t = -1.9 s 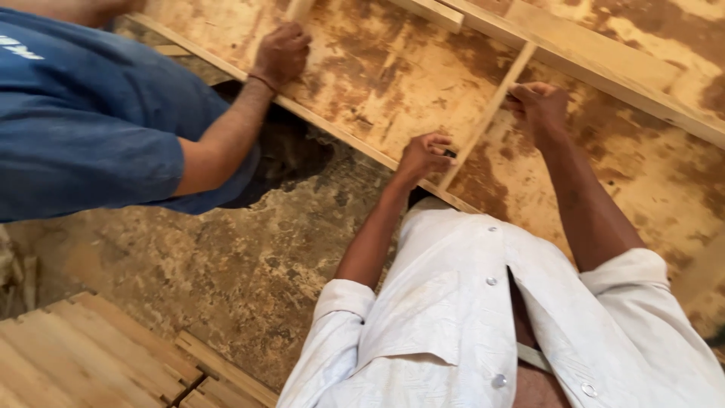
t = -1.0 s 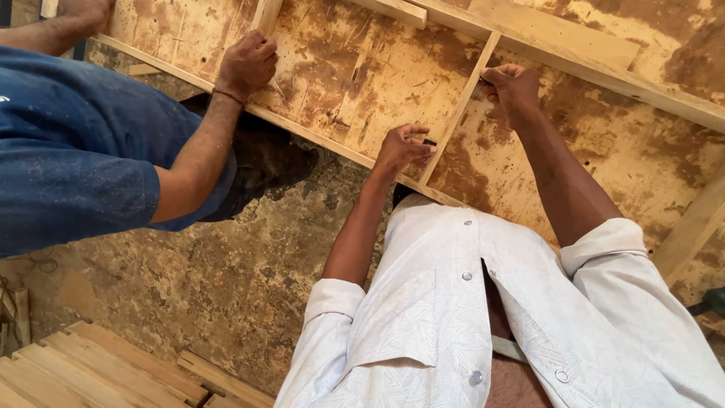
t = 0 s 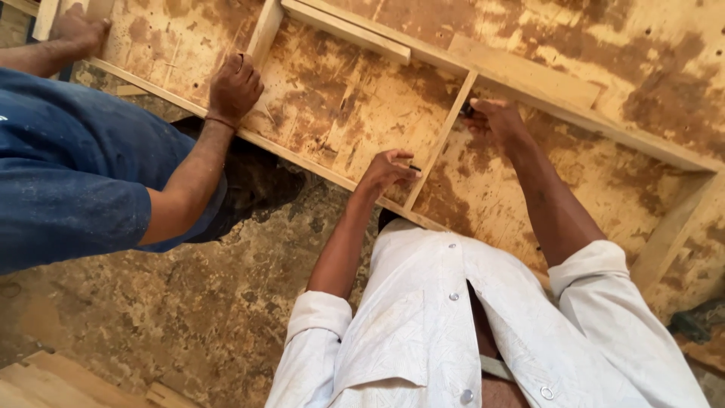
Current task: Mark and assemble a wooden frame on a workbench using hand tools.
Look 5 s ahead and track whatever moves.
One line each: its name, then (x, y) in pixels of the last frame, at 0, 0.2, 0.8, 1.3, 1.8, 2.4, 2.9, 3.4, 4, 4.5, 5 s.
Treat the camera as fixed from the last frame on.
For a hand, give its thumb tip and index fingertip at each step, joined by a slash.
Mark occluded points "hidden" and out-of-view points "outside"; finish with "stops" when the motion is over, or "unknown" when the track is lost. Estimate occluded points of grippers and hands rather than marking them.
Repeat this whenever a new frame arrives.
small black metal bracket: (415, 168) (414, 169) (411, 170) (436, 177) (432, 184) (436, 184) (436, 185) (431, 183) (415, 178) (404, 169) (401, 164)
small black metal bracket: (468, 109) (466, 110) (467, 109) (489, 119) (479, 122) (485, 121) (485, 123) (481, 120) (468, 116) (459, 106) (456, 105)
left hand: (417, 173)/(412, 155) (417, 175)/(411, 157) (392, 135)/(404, 153) (409, 143)/(429, 162) (403, 150)/(426, 169) (409, 152)/(432, 170) (408, 152)/(430, 171) (408, 153)/(428, 170) (401, 156)/(413, 163) (400, 160)/(402, 153) (404, 173)/(400, 151)
right hand: (473, 102)/(466, 108) (473, 101)/(466, 107) (493, 94)/(462, 111) (515, 109)/(489, 123) (498, 123)/(477, 132) (503, 125)/(480, 131) (502, 128)/(480, 133) (499, 127)/(478, 132) (485, 119)/(472, 129) (471, 114)/(457, 115) (464, 116)/(456, 117)

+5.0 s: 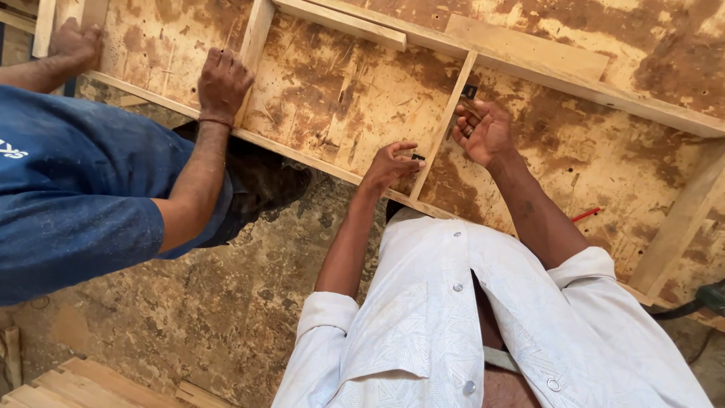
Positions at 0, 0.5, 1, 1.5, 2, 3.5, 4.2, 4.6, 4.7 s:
left hand: (422, 167)/(414, 145) (424, 166)/(414, 145) (423, 165)/(417, 152) (425, 164)/(420, 155) (426, 163)/(422, 156) (391, 134)/(398, 143) (394, 143)/(402, 145) (396, 144)/(402, 146) (400, 145)/(405, 147)
right hand: (479, 103)/(470, 104) (482, 104)/(471, 104) (480, 102)/(469, 102) (480, 100)/(468, 100) (477, 98)/(465, 100) (476, 96)/(461, 96) (467, 92)/(461, 100) stops

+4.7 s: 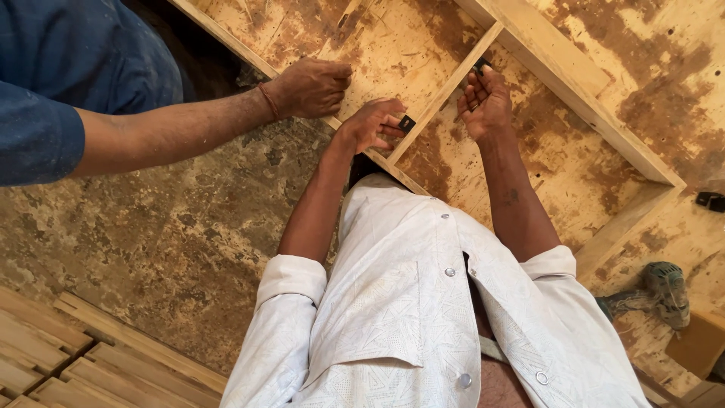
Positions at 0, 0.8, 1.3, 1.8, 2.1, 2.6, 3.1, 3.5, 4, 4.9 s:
small black metal bracket: (407, 124) (411, 121) (410, 122) (410, 123) (408, 125) (410, 121) (413, 111) (409, 100) (415, 112) (444, 137)
small black metal bracket: (481, 65) (487, 65) (485, 66) (486, 71) (483, 71) (484, 70) (483, 77) (479, 99) (485, 139) (478, 145)
left hand: (403, 103)/(403, 105) (417, 128)/(412, 114) (413, 132)/(407, 113) (410, 132)/(408, 113) (412, 135)/(409, 117) (414, 131)/(413, 120) (418, 119)/(416, 114) (412, 110)/(412, 104) (419, 118)/(420, 111) (439, 138)/(434, 136)
right hand: (486, 67)/(479, 74) (477, 66)/(477, 69) (474, 69)/(475, 75) (476, 71)/(478, 72) (475, 72)/(478, 76) (479, 72)/(477, 75) (484, 78)/(480, 81) (488, 99)/(483, 100) (495, 138)/(488, 136) (487, 145)/(488, 138)

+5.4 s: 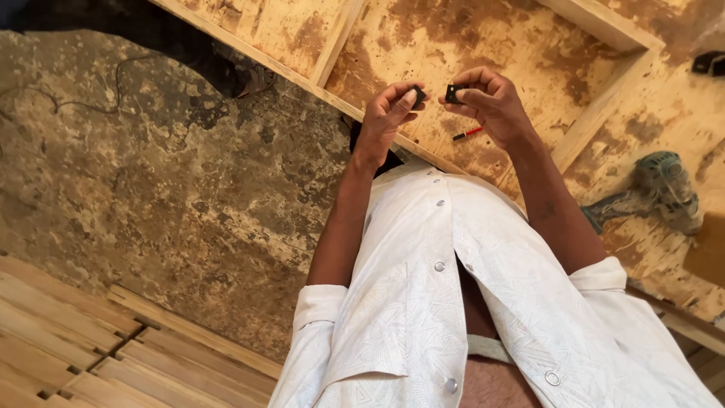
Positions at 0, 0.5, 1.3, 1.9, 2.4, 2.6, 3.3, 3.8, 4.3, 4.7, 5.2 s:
small black metal bracket: (418, 96) (418, 97) (413, 101) (407, 107) (415, 112) (416, 121) (419, 124) (421, 126) (421, 124) (416, 140) (423, 127)
small black metal bracket: (454, 94) (449, 95) (449, 101) (437, 119) (439, 132) (441, 133) (442, 133) (439, 138) (441, 133) (439, 139) (444, 128)
left hand: (412, 93)/(421, 85) (414, 97)/(417, 86) (422, 106)/(412, 96) (414, 111)/(409, 99) (412, 108)/(411, 94) (413, 114)/(416, 103) (418, 121)/(417, 113) (416, 124)/(419, 114) (414, 127)/(419, 112) (410, 140)/(422, 127) (414, 131)/(429, 115)
right hand: (461, 90)/(459, 81) (455, 94)/(446, 84) (454, 99)/(447, 88) (443, 115)/(432, 111) (443, 130)/(429, 123) (443, 129)/(430, 122) (443, 128)/(432, 123) (444, 135)/(434, 124) (445, 140)/(436, 113) stops

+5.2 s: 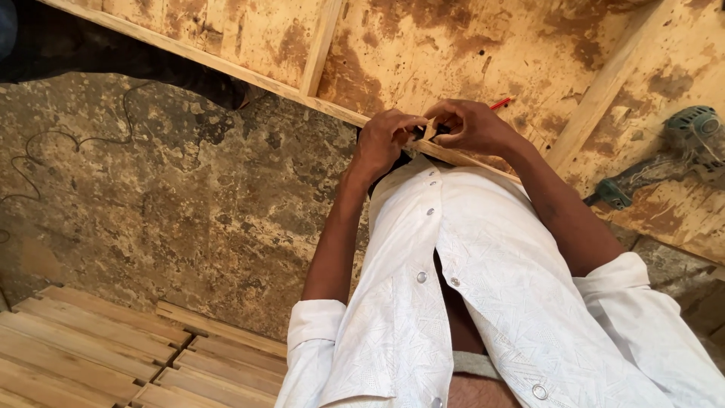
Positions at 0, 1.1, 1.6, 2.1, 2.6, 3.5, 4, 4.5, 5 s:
small black metal bracket: (417, 131) (418, 130) (411, 120) (410, 121) (416, 128) (418, 120) (421, 124) (404, 122) (408, 129)
small black metal bracket: (439, 130) (434, 137) (432, 134) (434, 129) (437, 119) (428, 113) (431, 122) (437, 121) (431, 120)
left hand: (409, 136)/(422, 119) (411, 137)/(421, 119) (408, 125)/(418, 95) (409, 129)/(419, 103) (417, 122)/(414, 119) (424, 123)/(418, 100) (416, 121)/(417, 121) (399, 122)/(397, 109) (400, 128)/(403, 122)
right hand: (437, 143)/(429, 115) (435, 141)/(423, 115) (438, 133)/(428, 125) (438, 129)/(430, 116) (439, 122)/(432, 111) (433, 116)/(432, 115) (431, 138)/(426, 120) stops

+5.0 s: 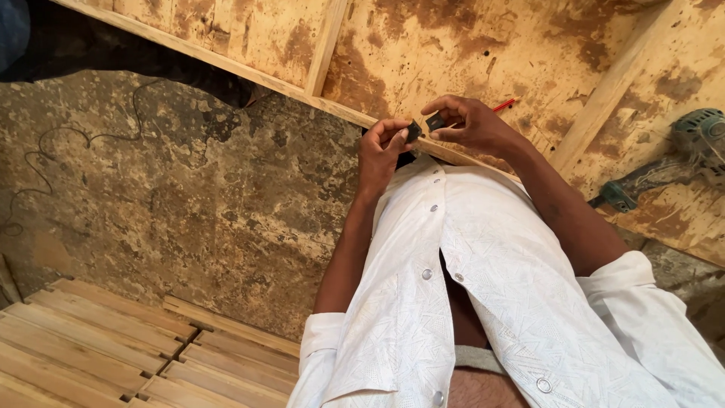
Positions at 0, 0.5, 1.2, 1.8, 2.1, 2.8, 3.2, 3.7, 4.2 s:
small black metal bracket: (412, 131) (415, 136) (421, 125) (419, 127) (418, 135) (423, 136) (425, 130) (427, 126) (426, 122)
left hand: (404, 130)/(408, 124) (408, 130)/(414, 124) (421, 124)/(427, 114) (411, 134)/(431, 118) (408, 140)/(428, 110) (417, 145)/(426, 121) (422, 144)/(429, 117) (427, 135)/(430, 121) (424, 132)/(429, 112)
right hand: (433, 136)/(425, 114) (430, 134)/(424, 128) (430, 136)/(430, 136) (433, 142)/(431, 135) (435, 143)/(432, 118) (441, 141)/(439, 119) (441, 138)/(438, 111) (441, 134)/(437, 118) (444, 126)/(439, 120)

